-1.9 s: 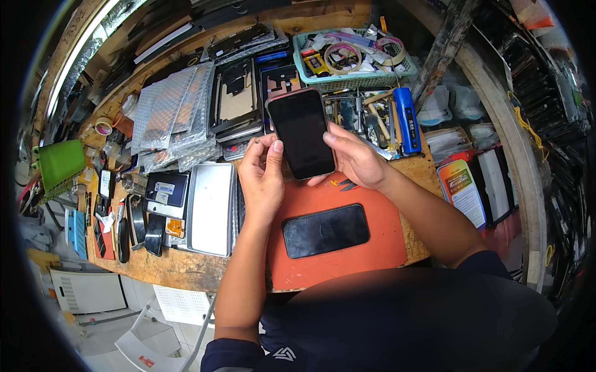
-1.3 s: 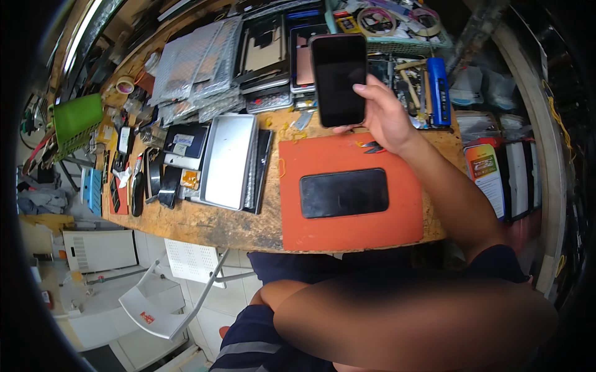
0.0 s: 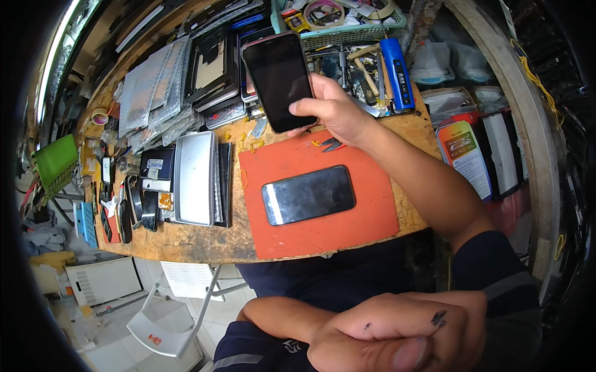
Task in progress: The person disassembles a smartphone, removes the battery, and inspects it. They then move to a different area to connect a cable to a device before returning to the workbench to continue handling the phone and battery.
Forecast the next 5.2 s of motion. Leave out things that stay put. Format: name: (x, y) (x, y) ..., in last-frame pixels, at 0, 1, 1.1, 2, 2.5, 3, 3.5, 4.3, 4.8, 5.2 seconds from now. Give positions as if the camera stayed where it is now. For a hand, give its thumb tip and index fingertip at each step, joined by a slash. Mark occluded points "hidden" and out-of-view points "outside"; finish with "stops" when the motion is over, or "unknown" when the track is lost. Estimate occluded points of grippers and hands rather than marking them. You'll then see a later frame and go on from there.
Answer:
black smartphone in a case: (280, 83) (275, 88) (276, 86) (286, 85) (292, 89) (290, 89) stops
left hand: (391, 352)/outside (334, 328)/outside (334, 319)/outside (235, 99)/(237, 93) (240, 119)/(237, 115) (252, 128)/(246, 125) (239, 121)/(240, 118) (233, 110)/(232, 107) (228, 103)/(229, 99) (232, 100)/(231, 104)
right hand: (290, 103)/(278, 96) (293, 119)/(274, 91) (296, 116)/(275, 89) (298, 104)/(285, 93) (303, 112)/(290, 88) (302, 113)/(288, 90) stops

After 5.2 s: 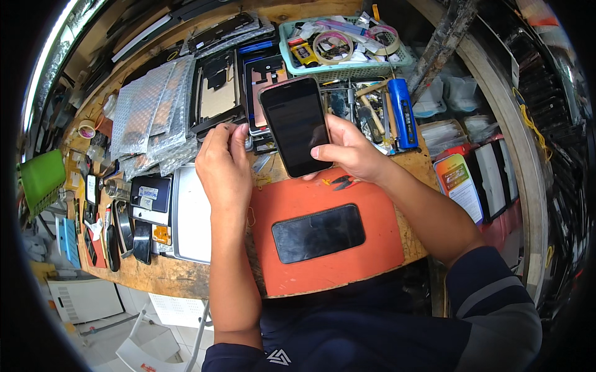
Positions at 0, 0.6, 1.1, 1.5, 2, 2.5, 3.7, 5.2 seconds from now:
left hand: (238, 132)/(236, 135) (236, 137)/(243, 124) (241, 124)/(238, 131) (242, 131)/(245, 128) (248, 127)/(249, 130) (244, 128)/(244, 126) (246, 132)/(247, 123) (249, 129)/(245, 130)
right hand: (311, 151)/(294, 129) (312, 152)/(294, 128) (313, 152)/(295, 128) (313, 153)/(295, 127) (314, 151)/(297, 126) (315, 150)/(298, 125) (311, 134)/(297, 129) (313, 149)/(300, 133)

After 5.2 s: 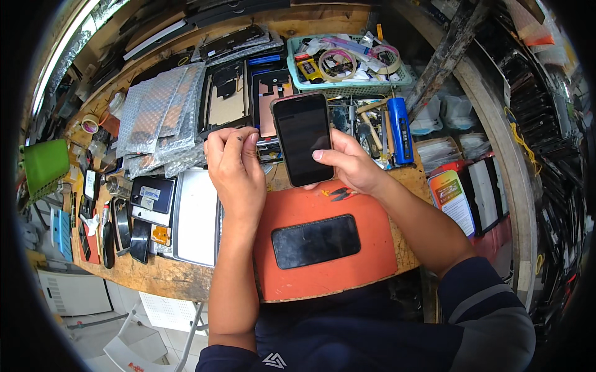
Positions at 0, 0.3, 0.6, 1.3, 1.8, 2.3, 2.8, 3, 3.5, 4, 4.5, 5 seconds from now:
black smartphone in a case: (304, 139) (303, 136) (305, 135) (305, 128) (310, 122) (338, 99) (340, 109) stops
left hand: (254, 135)/(251, 136) (251, 133)/(250, 133) (268, 132)/(271, 133) (284, 137)/(293, 137) (289, 144)/(292, 141) (278, 144)/(277, 139) (272, 142)/(264, 141) (269, 142)/(261, 142) (288, 253)/(283, 205) (264, 216)/(264, 193) (261, 219)/(261, 204) (263, 240)/(267, 228)
right hand: (314, 158)/(302, 142) (313, 153)/(300, 138) (316, 145)/(299, 134) (297, 171)/(319, 103) (313, 156)/(327, 97) (335, 125)/(345, 87) (324, 251)/(312, 215) (325, 249)/(312, 216) (328, 240)/(320, 209) (323, 199)/(316, 198) (318, 186)/(316, 187) (351, 148)/(358, 139)

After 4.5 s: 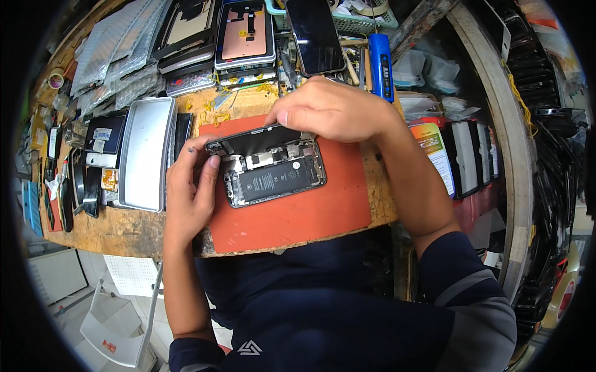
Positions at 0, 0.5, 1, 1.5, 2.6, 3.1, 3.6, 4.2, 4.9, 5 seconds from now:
brass precision screwdriver: hidden hidden hidden hidden hidden (306, 25) (369, 56) (281, 128) (325, 114) (327, 116)
left hand: (214, 158)/(215, 140) (216, 184)/(221, 168) (221, 164)/(222, 144) (222, 161)/(223, 141) (222, 158)/(222, 139) (224, 158)/(223, 138) (221, 160)/(227, 137) (263, 162)/(257, 153) (314, 36)/(312, 23) (307, 16)/outside
right hand: (281, 115)/(280, 120) (323, 86)/(332, 77) (359, 78)/(352, 73) (328, 74)/(327, 71) (297, 69)/(297, 65) (309, 25)/(315, 19) (395, 16)/(377, 16) (304, 103)/(297, 87) (310, 115)/(310, 115) (307, 115)/(307, 115)

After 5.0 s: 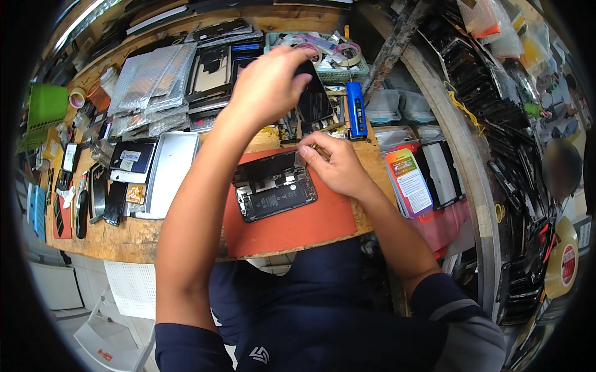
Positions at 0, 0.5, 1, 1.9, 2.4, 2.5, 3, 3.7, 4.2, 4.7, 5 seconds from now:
black smartphone in a case: (314, 95) (314, 95) (314, 95) (314, 95) (314, 95) (314, 95) (314, 95) (314, 95) (264, 114) (206, 142) hidden
black smartphone with loose screen: (276, 190) (285, 187) (289, 187) (292, 187) (270, 197) (272, 193) (268, 190) stops
brass precision screwdriver: (316, 149) (338, 137) (308, 169) (304, 168) (309, 161) (310, 160) (314, 155) (314, 155) (314, 155) hidden hidden
left hand: (298, 76)/(301, 55) (262, 171)/(264, 163) (287, 183)/(284, 175) (280, 182)/(278, 178) (294, 105)/(278, 102) (298, 107)/(279, 88) (266, 265)/(252, 256) (187, 212)/(173, 204) (138, 326)/(141, 327) (225, 366)/(227, 364) outside
right hand: (301, 149)/(301, 149) (345, 119)/(336, 118) (313, 155)/(303, 151) (308, 157)/(299, 151) (303, 190)/(309, 181) (307, 194)/(314, 183) (232, 253)/(227, 239) (99, 282)/(104, 266) (297, 125)/(322, 106) (226, 173)/(237, 126) unknown

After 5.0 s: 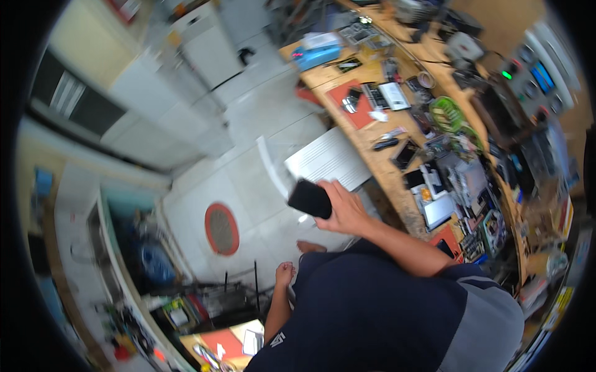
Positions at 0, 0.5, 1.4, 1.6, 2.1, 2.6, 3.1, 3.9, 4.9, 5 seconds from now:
black smartphone in a case: (310, 199) (142, 212) (127, 258) (140, 285) (213, 327) (136, 334) (129, 347) (121, 350) (117, 344) (117, 342)
black charging cable: hidden hidden hidden (124, 310) (127, 318) (122, 332) (115, 334) (115, 337) (114, 330) (113, 328)
left hand: (289, 263)/(291, 264) (252, 293)/(252, 293) (153, 258)/(157, 253) (150, 283)/(151, 280) (217, 325)/(228, 328) (153, 348)/(147, 337) (146, 360)/(136, 353) (140, 363)/(129, 353) (135, 358)/(125, 344) (136, 355)/(126, 342)
right hand: (321, 221)/(323, 184) (171, 228)/(154, 195) (143, 256)/(138, 250) (146, 273)/(146, 274) (137, 313)/(138, 312) (133, 327)/(135, 327) (127, 330)/(133, 333) (124, 329)/(129, 331) (124, 324)/(131, 328) (124, 322)/(131, 328)

